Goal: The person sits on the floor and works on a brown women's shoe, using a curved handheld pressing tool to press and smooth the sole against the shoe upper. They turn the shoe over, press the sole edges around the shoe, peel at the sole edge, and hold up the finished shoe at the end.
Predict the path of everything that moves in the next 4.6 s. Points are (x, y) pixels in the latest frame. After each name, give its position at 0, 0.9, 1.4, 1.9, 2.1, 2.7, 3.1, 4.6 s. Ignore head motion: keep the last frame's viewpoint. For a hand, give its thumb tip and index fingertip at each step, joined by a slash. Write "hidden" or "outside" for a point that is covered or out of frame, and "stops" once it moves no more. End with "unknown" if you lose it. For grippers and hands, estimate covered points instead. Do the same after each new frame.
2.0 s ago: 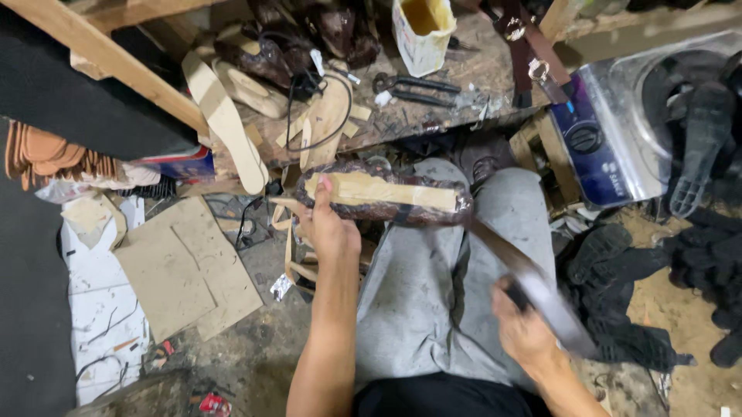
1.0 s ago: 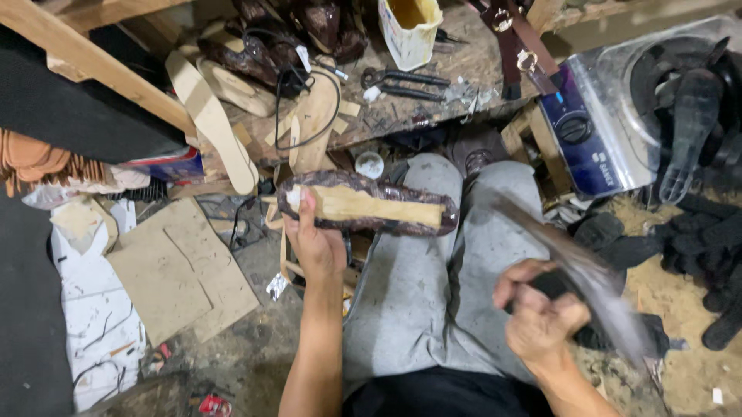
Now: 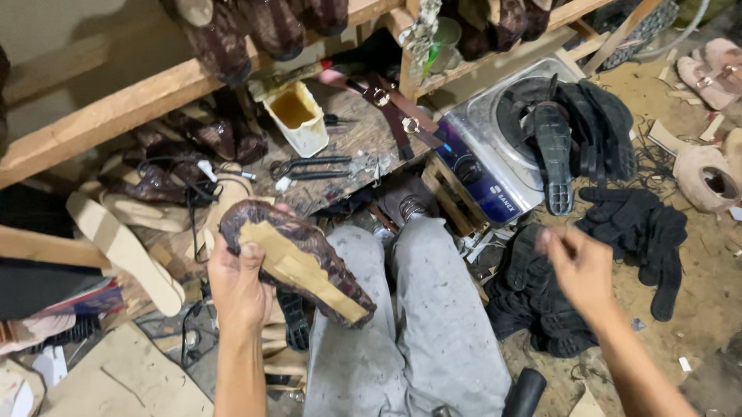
brown shoe on a wooden last: (297, 262) (314, 274) (317, 304) (391, 360) (396, 363) (304, 298) (283, 274) (298, 275)
black rubber sole: (554, 153) (528, 174) (509, 230) (487, 236) (485, 234) (382, 291) (343, 301) (344, 315)
left hand: (258, 241)/(257, 209) (298, 257)/(279, 231) (306, 299)/(282, 269) outside outside (300, 271)/(279, 225) (307, 279)/(286, 235) (296, 291)/(298, 260)
right hand: (546, 235)/(543, 236) (543, 181)/(545, 155) (540, 208)/(485, 201) (511, 209)/(459, 207) (513, 211)/(462, 215) (391, 286)/(384, 276) (361, 285)/(358, 281) (357, 302)/(356, 303)

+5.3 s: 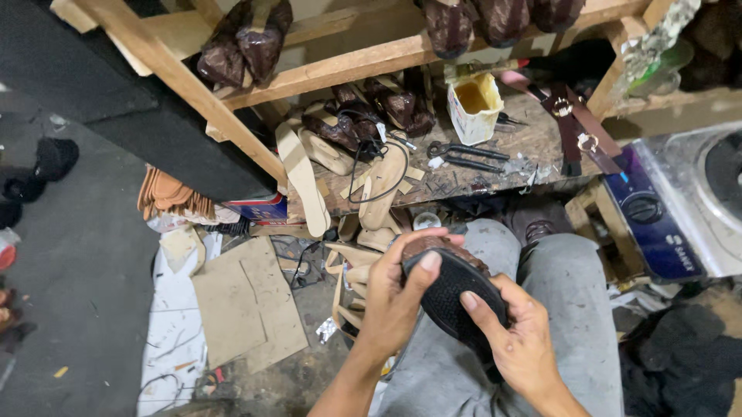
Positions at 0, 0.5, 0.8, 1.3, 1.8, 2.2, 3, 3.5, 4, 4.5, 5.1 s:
brown shoe on a wooden last: (441, 253) (434, 258) (437, 256) (442, 277) (439, 283) (437, 259) (491, 249) (511, 365) (520, 332) (521, 337) (520, 329)
black rubber sole: (459, 301) (425, 294) (428, 288) (452, 252) (448, 267) (426, 286) (491, 277) (539, 414) (524, 396) (523, 393) (526, 381)
left hand: (434, 258)/(443, 236) (375, 232)/(387, 218) (377, 231)/(388, 217) (405, 186)/(410, 183) (420, 217)/(417, 195) (388, 243)/(387, 217) (465, 270)/(446, 247) outside (508, 370)/(500, 341) (508, 372)/(498, 345) (517, 356)/(503, 313)
right hand: (467, 299)/(470, 307) (447, 312)/(465, 328) (448, 302)/(460, 316) (463, 252)/(459, 272) (462, 276)/(463, 297) (449, 300)/(460, 314) (555, 335)/(551, 298) (555, 393)/(608, 342) (529, 409)/(555, 365) (529, 414)/(556, 364) (538, 387)/(557, 288)

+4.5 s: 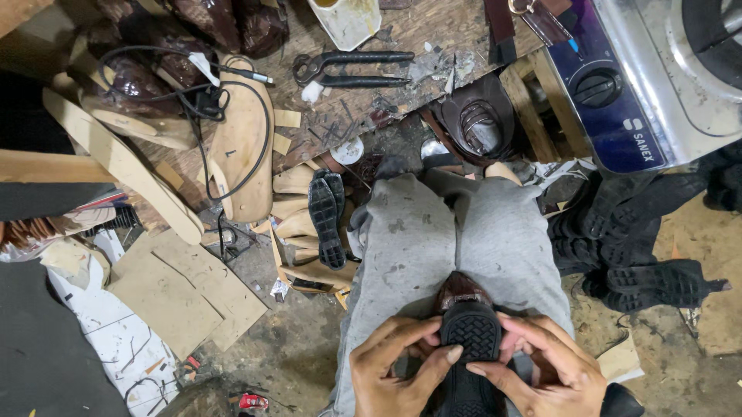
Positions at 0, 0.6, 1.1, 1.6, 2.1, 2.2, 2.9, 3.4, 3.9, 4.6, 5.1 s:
brown shoe on a wooden last: (461, 294) (456, 307) (516, 386) (508, 383) (500, 387) (510, 387) (450, 354) (418, 273) (421, 269) (444, 271) (451, 276)
black rubber sole: (471, 365) (471, 371) outside outside outside outside (448, 412) (418, 301) (423, 302) (455, 303) (466, 307)
left hand: (451, 351)/(436, 323) (458, 343)/(434, 290) outside outside outside outside outside (405, 318)/(378, 274) (405, 305)/(376, 281) (453, 311)/(446, 263) (481, 321)/(466, 264)
right hand: (481, 371)/(502, 315) (485, 369)/(493, 239) (534, 415)/(589, 392) (549, 405)/(575, 400) (530, 402)/(558, 405) (545, 404)/(573, 405) (477, 387)/(538, 349) (439, 310)/(448, 290) (431, 305)/(439, 287) (486, 310)/(487, 308) (521, 301)/(518, 298)

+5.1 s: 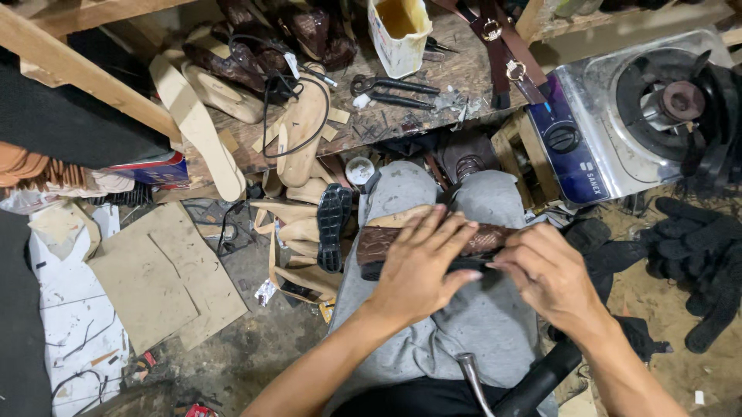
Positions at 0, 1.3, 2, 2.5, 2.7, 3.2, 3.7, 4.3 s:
brown shoe on a wooden last: (452, 240) (453, 248) (457, 220) (462, 248) (462, 245) (446, 245) (432, 233) (450, 228)
black rubber sole: (461, 265) (474, 268) (460, 248) (456, 280) (464, 271) (437, 270) (429, 261) (448, 249)
left hand: (472, 276)/(466, 229) (499, 274)/(500, 234) (450, 251)/(431, 202) (457, 284)/(455, 252) (442, 277)/(443, 250) (428, 273)/(417, 244) (387, 263)/(397, 235) (425, 255)/(418, 224)
right hand: (503, 267)/(502, 257) (517, 265)/(510, 242) (470, 262)/(496, 213) (467, 285)/(487, 262) (455, 283)/(484, 240) (443, 279)/(436, 237) (449, 280)/(456, 247) (448, 253)/(477, 203)

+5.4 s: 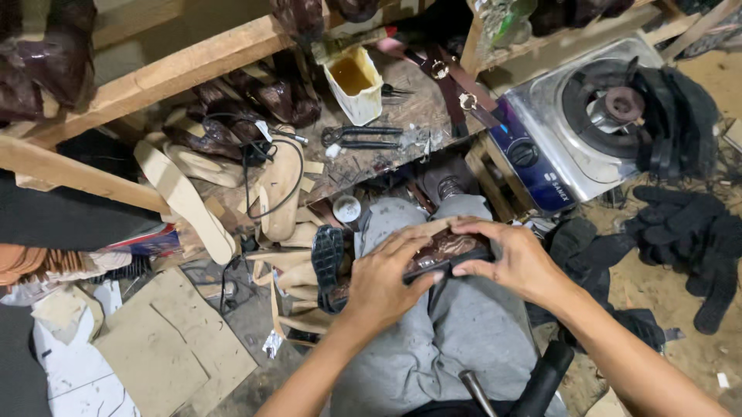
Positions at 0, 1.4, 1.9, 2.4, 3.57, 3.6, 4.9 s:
brown shoe on a wooden last: (444, 243) (415, 243) (413, 311) (432, 343) (434, 328) (432, 326) (431, 314)
curved metal pressing hammer with black handle: (485, 402) (485, 402) (485, 402) (527, 416) (496, 280) (499, 283) (480, 230)
black rubber sole: (448, 265) (410, 264) (431, 290) (462, 341) (452, 295) (450, 293) (447, 285)
left hand: (438, 278)/(426, 240) (378, 267)/(357, 233) (369, 253)/(368, 212) (438, 307)/(419, 245) (422, 233)/(460, 261) stops
right hand: (456, 276)/(456, 225) (444, 335)/(459, 269) (507, 368)/(452, 387) outside/(532, 401) (498, 310)/(490, 300) (498, 312)/(491, 301) (481, 274)/(474, 260)

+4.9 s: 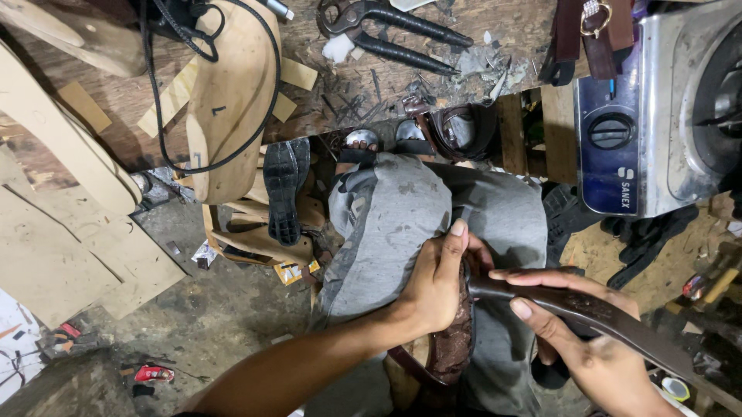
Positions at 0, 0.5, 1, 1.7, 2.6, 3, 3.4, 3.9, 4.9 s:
brown shoe on a wooden last: (443, 342) (440, 349) outside outside outside outside (468, 377) (454, 337) (450, 322)
curved metal pressing hammer with black handle: (586, 313) (580, 245) outside outside outside outside outside outside outside
black rubber sole: (471, 307) (470, 313) outside outside outside outside (502, 389) (487, 350) (485, 328)
left hand: (455, 223)/(485, 270) (461, 228)/(485, 263) outside outside outside outside (486, 400)/(478, 361) (475, 387)/(435, 326) (473, 379)/(425, 316)
right hand: (518, 307)/(510, 278) (511, 280)/(494, 258) outside outside outside outside outside outside outside/(530, 405)

